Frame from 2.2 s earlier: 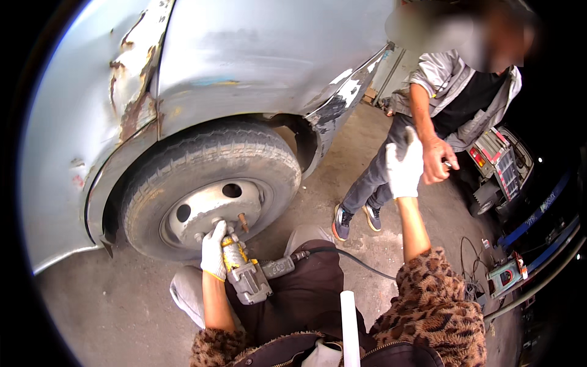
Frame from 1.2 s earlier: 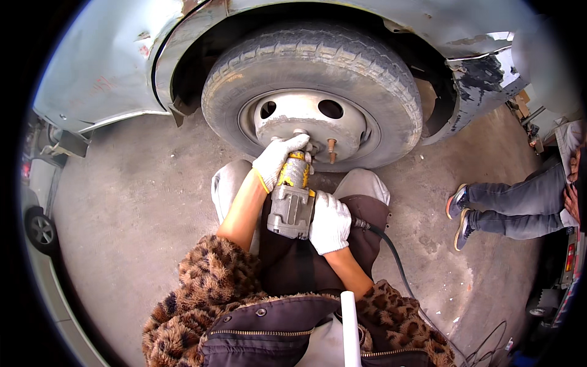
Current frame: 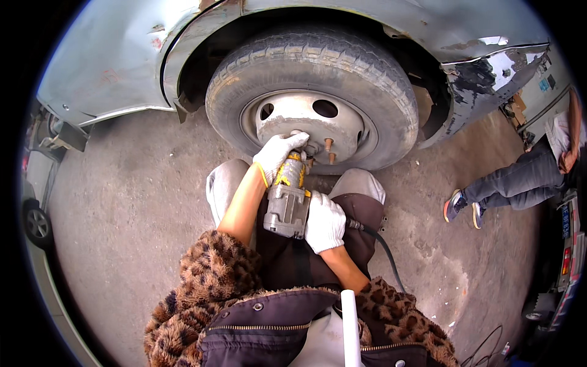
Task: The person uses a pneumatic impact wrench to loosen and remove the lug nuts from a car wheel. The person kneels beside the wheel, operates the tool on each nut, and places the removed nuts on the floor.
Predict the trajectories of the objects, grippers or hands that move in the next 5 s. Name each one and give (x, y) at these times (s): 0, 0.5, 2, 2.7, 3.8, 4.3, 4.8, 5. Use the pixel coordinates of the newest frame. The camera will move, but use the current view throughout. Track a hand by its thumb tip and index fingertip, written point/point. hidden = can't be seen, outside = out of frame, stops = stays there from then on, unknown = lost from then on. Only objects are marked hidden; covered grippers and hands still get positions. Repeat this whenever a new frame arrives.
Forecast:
grey and yellow pneumatic impact wrench: (288, 197) (288, 194) (330, 241) (344, 254) (294, 212) (261, 194) stops
steel lug nut: (296, 134) (295, 133) hidden hidden hidden (354, 227) stops
left hand: (306, 135)/(306, 144) (305, 135)/(305, 143) (331, 189)/(340, 205) (350, 221)/(357, 233) (285, 163)/(293, 177) (267, 143)/(278, 153) (280, 143)/(282, 150) (281, 145)/(281, 150)
right hand: (312, 205)/(313, 196) (312, 205)/(313, 196) (356, 251)/(356, 237) (364, 263)/(365, 254) (320, 216)/(316, 197) (274, 206)/(281, 183) (272, 203)/(283, 183) (273, 207)/(281, 191)

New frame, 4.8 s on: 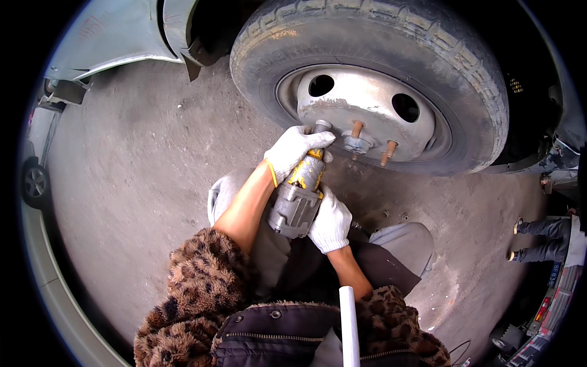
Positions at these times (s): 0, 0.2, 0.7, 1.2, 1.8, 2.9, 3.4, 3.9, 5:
grey and yellow pneumatic impact wrench: (299, 195) (296, 198) (294, 193) (294, 196) (291, 197) (349, 243) (349, 241) (313, 213) (310, 201)
steel lug nut: (323, 126) (322, 126) (322, 126) (320, 129) hidden hidden (373, 218) stops
left hand: (333, 137)/(330, 142) (332, 138)/(327, 141) (331, 135)/(325, 138) (332, 139)/(325, 142) (327, 126)/(327, 133) (380, 213)/(372, 224) (382, 213)/(373, 224) (340, 156)/(336, 167) (338, 148)/(334, 149)
right hand: (303, 206)/(321, 183) (302, 209)/(316, 191) (302, 204)/(313, 185) (302, 206)/(313, 187) (306, 212)/(317, 186) (354, 264)/(365, 252) (355, 261)/(365, 249) (329, 228)/(334, 208) (324, 213)/(327, 194)

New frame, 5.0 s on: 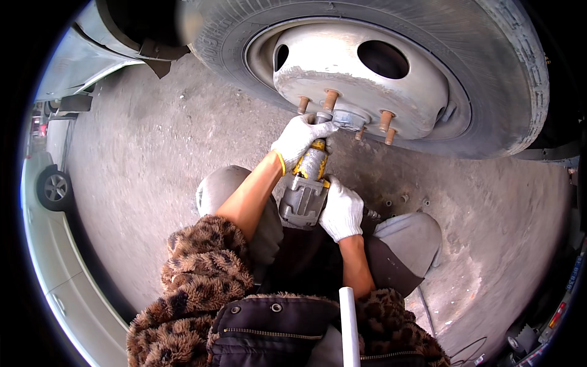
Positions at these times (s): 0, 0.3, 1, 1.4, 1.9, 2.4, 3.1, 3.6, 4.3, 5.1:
left hand: (333, 127)/(330, 128) (337, 124)/(333, 125) (334, 138)/(327, 140) (336, 138)/(329, 140) (338, 136)/(331, 139) (334, 136)/(329, 138) (337, 134)/(331, 138) (339, 132)/(332, 139) (339, 130)/(332, 135) (341, 131)/(334, 133)
right hand: (325, 199)/(328, 178) (316, 196)/(325, 178) (314, 193)/(324, 177) (315, 193)/(326, 177) (325, 192)/(331, 185) stops

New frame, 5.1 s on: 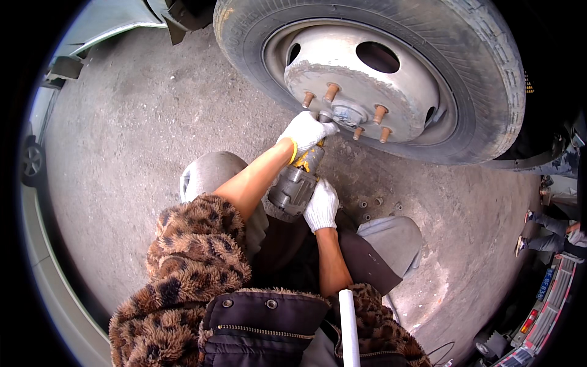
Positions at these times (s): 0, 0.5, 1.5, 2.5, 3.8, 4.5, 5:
left hand: (335, 129)/(326, 130) (335, 128)/(326, 129) (303, 163)/(307, 158) (323, 119)/(328, 122) (328, 112)/(332, 120) stops

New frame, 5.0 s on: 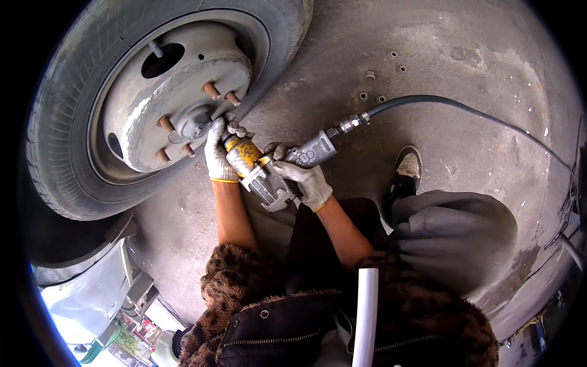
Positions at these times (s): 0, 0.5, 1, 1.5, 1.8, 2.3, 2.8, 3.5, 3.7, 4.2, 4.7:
grey and yellow pneumatic impact wrench: (258, 174) (256, 174) (262, 174) (269, 172) (280, 169) (285, 165) (291, 160) (292, 155) (296, 154) (218, 242) (218, 242)
left hand: (217, 122)/(229, 116) (215, 121)/(225, 117) (216, 120)/(228, 116) (229, 119)/(239, 123) (235, 118)/(242, 126) (242, 117)/(248, 123) (246, 111)/(252, 119) (240, 104)/(247, 116) (243, 105)/(249, 118) (54, 184)/(44, 194) unknown
right hand: (276, 167)/(279, 157) (271, 173)/(273, 157) (274, 172)/(280, 159) (283, 169)/(282, 152) (296, 159)/(293, 156) (319, 139)/(340, 134) unknown

